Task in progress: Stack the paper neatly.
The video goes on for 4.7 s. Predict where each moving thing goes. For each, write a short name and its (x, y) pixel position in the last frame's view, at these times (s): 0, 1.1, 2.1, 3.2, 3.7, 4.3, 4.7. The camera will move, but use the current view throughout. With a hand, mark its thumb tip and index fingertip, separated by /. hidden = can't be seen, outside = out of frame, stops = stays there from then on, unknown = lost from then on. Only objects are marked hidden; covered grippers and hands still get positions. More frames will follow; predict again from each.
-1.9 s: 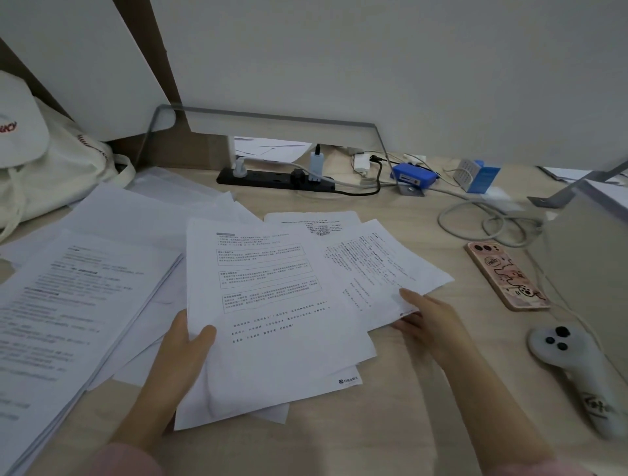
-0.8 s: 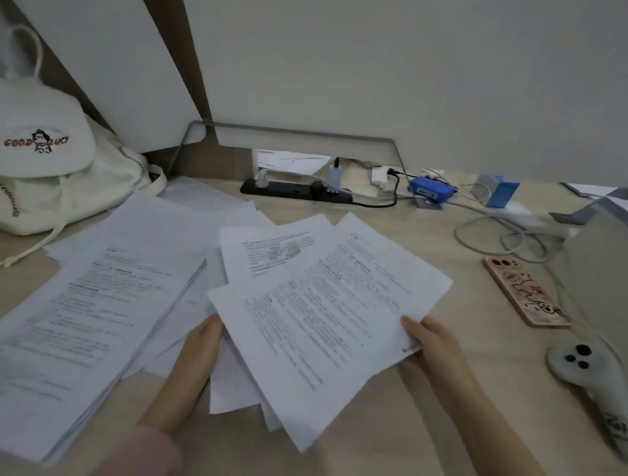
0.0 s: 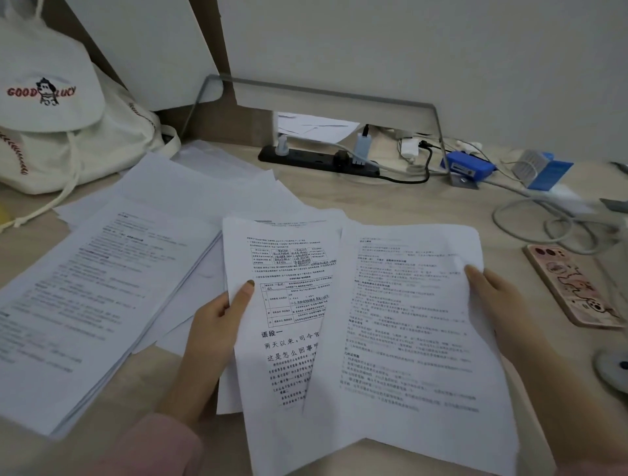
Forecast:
bunch of printed sheets: (229, 393) (304, 314) (371, 108) (348, 211) (293, 262) (56, 317) (74, 319)
few densely printed sheets: (397, 334) (315, 333) (349, 202) (348, 211) (293, 262) (56, 317) (74, 319)
thick stack of printed paper: (98, 299) (98, 299) (98, 299) (98, 299) (98, 299) (98, 299) (97, 322)
left hand: (251, 282)/(257, 306) (258, 297)/(250, 280) (273, 176)/(258, 141) (285, 255)/(279, 235) (229, 247)/(230, 227) (7, 275)/(14, 282) (39, 288)/(12, 284)
right hand: (465, 265)/(450, 284) (347, 267)/(352, 257) (415, 200)/(397, 179) (387, 258)/(376, 243) (371, 269)/(355, 275) (147, 322)/(150, 329) (136, 324)/(126, 326)

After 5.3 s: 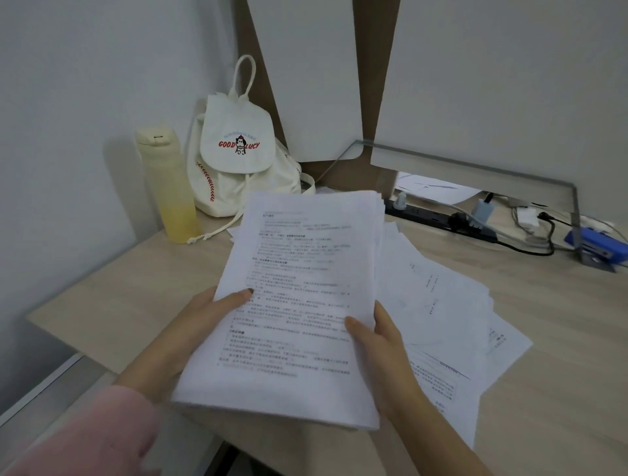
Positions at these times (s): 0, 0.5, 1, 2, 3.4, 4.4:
bunch of printed sheets: (294, 304) (572, 289) outside outside outside hidden
few densely printed sheets: (294, 304) (572, 289) outside outside outside hidden
thick stack of printed paper: (294, 304) (561, 287) outside outside (617, 397) (617, 397)
sheets with boxed text: hidden hidden (346, 255) (346, 255) (346, 255) (337, 270)
left hand: (254, 290)/(261, 287) (470, 285)/(459, 248) (563, 296)/(549, 257) (599, 289)/(583, 279) (464, 330)/(453, 295) (327, 317)/(331, 302)
right hand: (346, 317)/(343, 295) outside/(602, 312) outside outside (542, 339)/(534, 317) (426, 303)/(411, 291)

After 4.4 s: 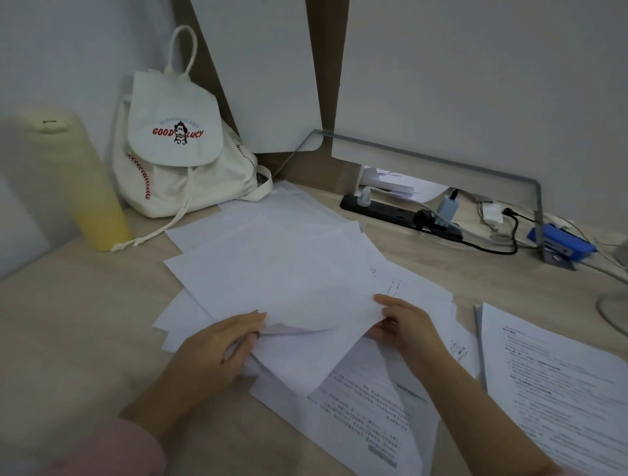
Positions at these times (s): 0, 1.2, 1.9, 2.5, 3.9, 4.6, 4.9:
sheets with boxed text: (275, 290) (306, 307) (315, 398) (325, 456) (202, 358) (209, 359) (229, 362)
sheet with dense text: hidden hidden hidden (308, 283) (322, 288) (364, 258) (343, 181)
left hand: (266, 344)/(275, 321) (228, 211)/(252, 188) (229, 336)/(247, 326) (276, 321)/(257, 249) (136, 341)/(134, 326) (141, 344)/(146, 329) (157, 341)/(162, 323)
right hand: (384, 315)/(370, 301) (402, 303)/(394, 255) (393, 325)/(379, 338) (371, 351)/(369, 362) (373, 295)/(390, 284) (419, 269)/(408, 257) (421, 255)/(406, 219)

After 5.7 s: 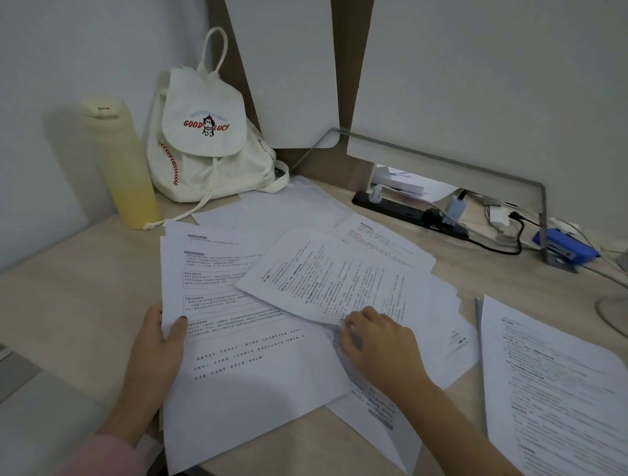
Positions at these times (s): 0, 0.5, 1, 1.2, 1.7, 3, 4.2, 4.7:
sheets with boxed text: (245, 343) (238, 349) (228, 438) (230, 441) (238, 436) hidden hidden hidden
sheet with dense text: (334, 280) (301, 303) (253, 328) (250, 327) (249, 334) hidden hidden hidden
sheet with boxed text: (383, 250) (383, 250) (383, 250) (366, 278) (390, 263) (246, 337) (243, 382) hidden
sheet with boxed text: hidden hidden hidden hidden (302, 242) (292, 251) (263, 294) (262, 331)
left hand: (183, 313)/(183, 296) (191, 306)/(202, 299) (200, 313)/(199, 312) (196, 317)/(187, 305) (194, 320)/(174, 283) (190, 316)/(189, 298) (210, 308)/(200, 285) (214, 323)/(199, 287)
right hand: (341, 334)/(351, 342) (290, 285)/(289, 299) (315, 282)/(306, 271) (399, 294)/(402, 288) (421, 276)/(414, 273) (325, 296)/(338, 295) (286, 357)/(273, 359) (271, 342)/(258, 333)

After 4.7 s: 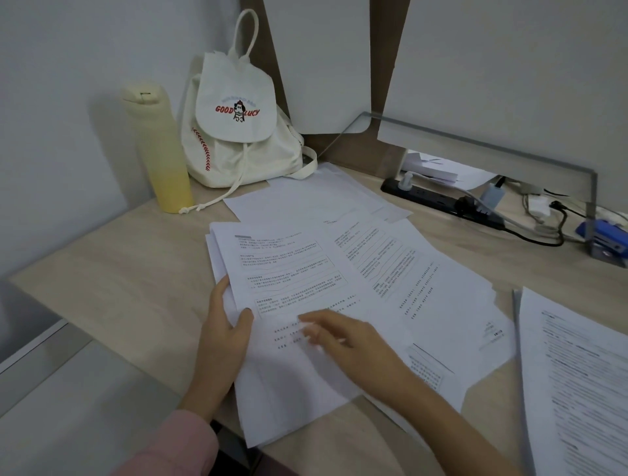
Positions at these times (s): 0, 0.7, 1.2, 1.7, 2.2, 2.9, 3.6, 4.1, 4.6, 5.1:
sheet with boxed text: (397, 270) (403, 273) (402, 276) (388, 254) (310, 311) (394, 194) (434, 249) outside outside (609, 371)
left hand: (249, 304)/(235, 270) (242, 300)/(216, 263) (229, 303)/(238, 275) (231, 302)/(236, 275) (260, 302)/(244, 265) (298, 231)/(300, 204) (338, 263)/(343, 247) (537, 358)/(528, 317) (556, 403)/(542, 355) (380, 302)/(377, 277)
right hand: (307, 324)/(293, 316) (417, 332)/(409, 295) (422, 317)/(417, 297) (418, 274)/(399, 266) (289, 334)/(273, 337) (441, 250)/(432, 220) (468, 290)/(455, 269) outside outside (486, 351)/(478, 324)

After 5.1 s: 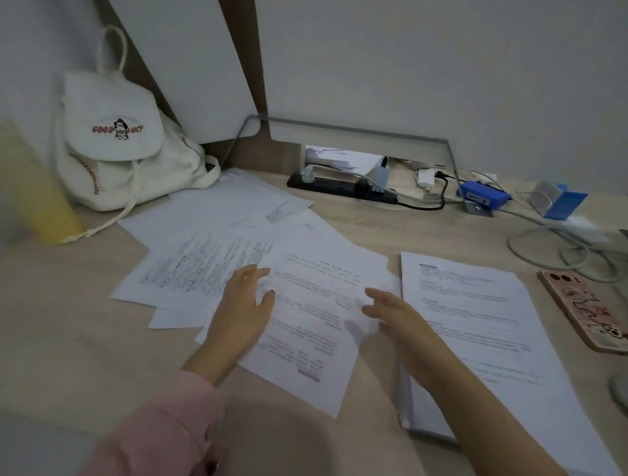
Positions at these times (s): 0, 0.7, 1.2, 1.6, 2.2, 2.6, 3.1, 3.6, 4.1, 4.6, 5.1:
sheet with dense text: (201, 270) (204, 260) (184, 273) (184, 277) (149, 307) (101, 299) (101, 357) (108, 370) (222, 411) (218, 419) (218, 419)
sheet with boxed text: (304, 319) (304, 319) (296, 326) (294, 306) (223, 288) (193, 285) (201, 336) (193, 327) (191, 334) (209, 363) (209, 363)
sheet with dense text: hidden hidden hidden hidden (265, 252) (265, 252) (287, 277) (284, 273) (219, 234) (130, 280) (146, 291)
left hand: (271, 288)/(269, 266) (168, 283)/(139, 275) (139, 302)/(142, 292) (134, 297)/(145, 299) (112, 303)/(151, 284) (145, 305)/(152, 285) (118, 301)/(122, 295) (113, 301)/(119, 298) (114, 305)/(122, 293) (132, 317)/(142, 306) (152, 289)/(158, 300)
right hand: (360, 308)/(359, 287) (337, 291)/(340, 275) (320, 270)/(342, 240) (340, 240)/(352, 241) (317, 277)/(318, 294) (306, 274)/(303, 279) (328, 268)/(359, 243) (341, 248)/(351, 251) (294, 265)/(294, 261) (296, 274)/(292, 281) (222, 356)/(217, 365)

